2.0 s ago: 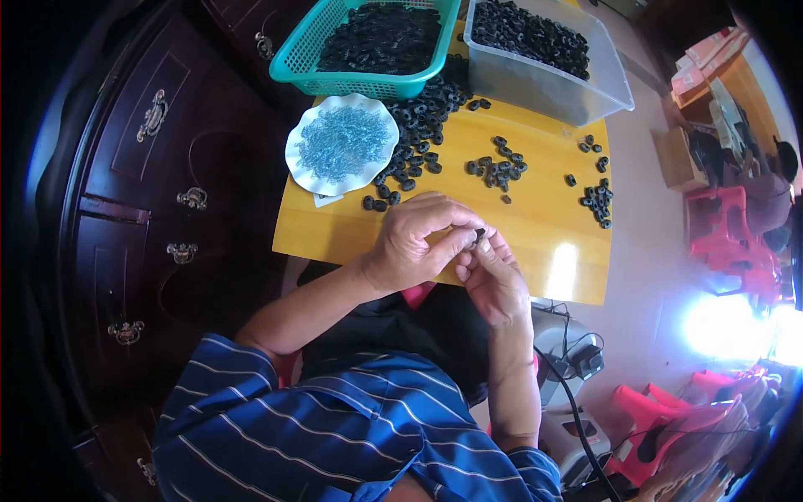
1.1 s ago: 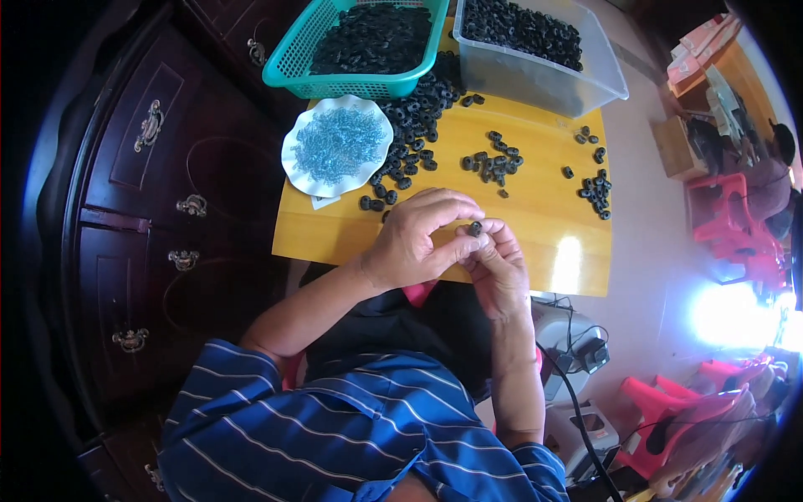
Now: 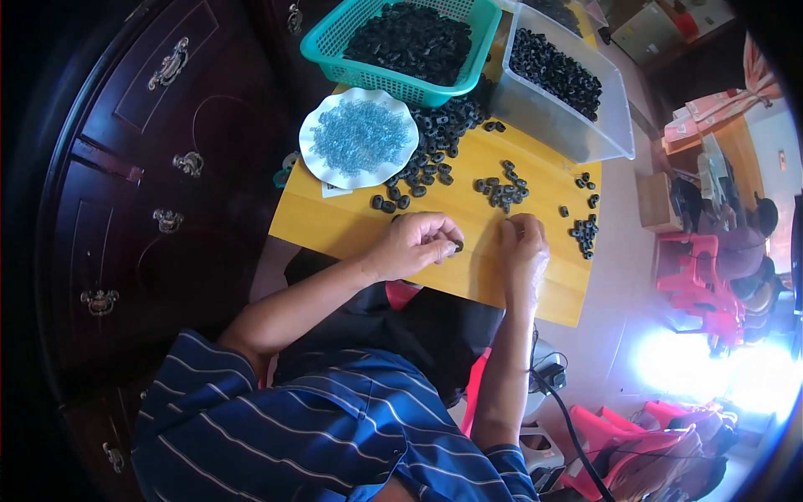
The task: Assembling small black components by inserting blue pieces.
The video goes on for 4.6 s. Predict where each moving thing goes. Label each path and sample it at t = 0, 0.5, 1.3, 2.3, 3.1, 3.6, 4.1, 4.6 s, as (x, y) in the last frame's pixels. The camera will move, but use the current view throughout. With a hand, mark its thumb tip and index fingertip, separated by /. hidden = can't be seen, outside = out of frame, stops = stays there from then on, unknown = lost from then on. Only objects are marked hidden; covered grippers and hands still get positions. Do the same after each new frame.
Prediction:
small black plastic insert: (507, 217) (488, 245) (471, 254) (485, 250) (470, 257) hidden hidden hidden
left hand: (455, 247)/(457, 244) (455, 245)/(458, 240) (458, 252)/(462, 248) (455, 247)/(458, 244) (456, 256)/(459, 250) (452, 252)/(452, 251) (464, 247)/(470, 243) (463, 261)/(475, 230)
right hand: (510, 223)/(514, 223) (494, 247)/(492, 241) (473, 256)/(474, 249) (491, 250)/(487, 246) (476, 257)/(475, 254) (466, 257)/(468, 257) (473, 256)/(472, 251) (477, 249)/(473, 245)

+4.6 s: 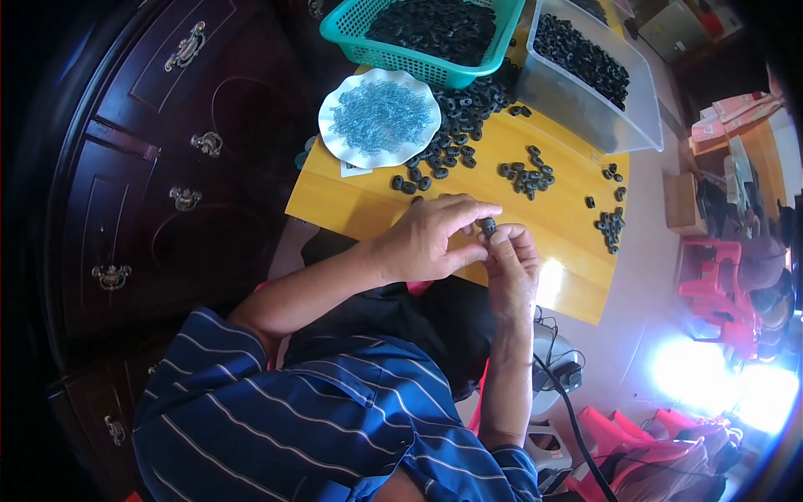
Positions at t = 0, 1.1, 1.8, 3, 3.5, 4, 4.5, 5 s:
small black plastic insert: hidden hidden hidden (522, 195) (528, 201) (534, 208) (547, 209) (560, 210)
left hand: (483, 246)/(498, 214) (477, 240)/(487, 221) (475, 240)/(469, 211) (466, 247)/(457, 242) stops
right hand: (499, 235)/(495, 231) (505, 236)/(476, 235) (506, 194)/(495, 200) (525, 204)/(528, 194) (526, 205)/(527, 200) (544, 211)/(536, 207) (570, 203)/(578, 196) (611, 174)/(612, 171)

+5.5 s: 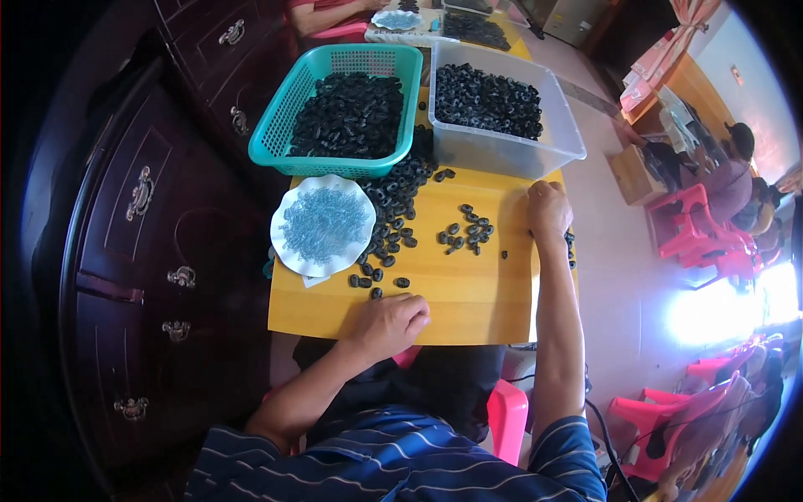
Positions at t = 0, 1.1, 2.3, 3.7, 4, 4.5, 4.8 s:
black oval plastic housing: hidden hidden (415, 291) (428, 302) (435, 307) (433, 300) (432, 300)
small black plastic insert: (504, 255) (504, 255) (504, 255) (504, 255) (504, 255) (504, 255) (485, 269)
left hand: (427, 317)/(421, 314) (428, 316)/(422, 314) (419, 298)/(417, 289) (428, 307)/(425, 299) (432, 311)/(431, 305) (430, 307)/(430, 300) (430, 305)/(430, 298)
right hand: (535, 193)/(536, 193) (497, 245)/(499, 244) (450, 290)/(450, 286) (439, 303)/(440, 297) (444, 307)/(444, 301) (511, 252)/(512, 243) (509, 252)/(513, 248)

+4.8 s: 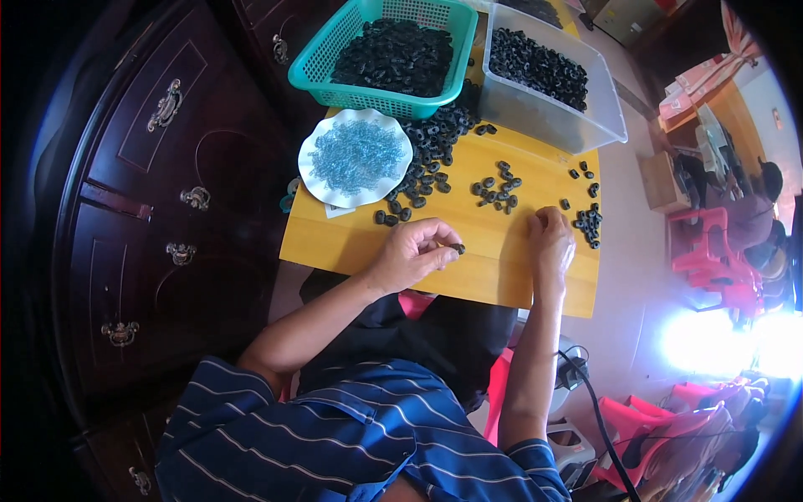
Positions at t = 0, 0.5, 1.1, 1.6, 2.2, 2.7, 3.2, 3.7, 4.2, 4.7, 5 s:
black oval plastic housing: (458, 248) (460, 251) (462, 256) (462, 259) (459, 262) (468, 259) (461, 255) (456, 254) (451, 252) (395, 90) hidden
small black plastic insert: (513, 228) (474, 248) (471, 256) (469, 258) hidden hidden hidden hidden hidden hidden hidden
left hand: (455, 253)/(456, 246) (455, 253)/(459, 248) (455, 257)/(459, 251) (456, 260)/(461, 254) (454, 263)/(457, 258) (460, 262)/(465, 254) (462, 268)/(469, 240) (461, 263)/(459, 240) (455, 261)/(457, 239) (394, 114)/(397, 84) (451, 160)/(463, 137)
right hand: (537, 218)/(541, 216) (483, 246)/(481, 242) (480, 254)/(476, 253) (477, 257)/(474, 257) (467, 262)/(471, 265) (480, 259)/(476, 255) (474, 249)/(455, 262) (479, 248)/(452, 256) (476, 248)/(450, 256) (487, 241)/(464, 246) (483, 240)/(460, 245)

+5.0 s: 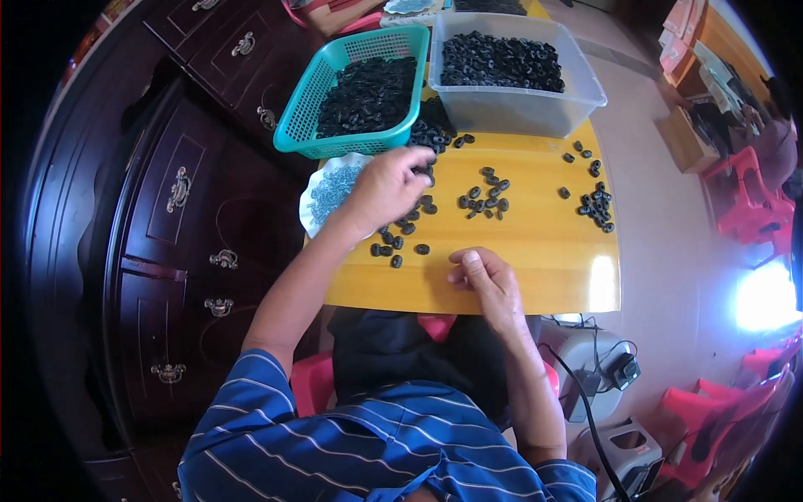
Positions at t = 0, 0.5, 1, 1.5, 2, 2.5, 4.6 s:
black oval plastic housing: (563, 192) (563, 192) (563, 192) (563, 192) (566, 173) hidden hidden
left hand: (426, 182)/(432, 157) (527, 171)/(534, 157) (548, 152)/(544, 154) (525, 178)/(522, 177) (442, 243)/(436, 246) (410, 294)/(413, 298) (421, 303)/(422, 302)
right hand: (471, 252)/(455, 262) (458, 256)/(453, 262) (460, 257)/(456, 261) (467, 247)/(462, 250) (566, 186)/(569, 176) (548, 199)/(548, 194) (436, 316)/(431, 304)

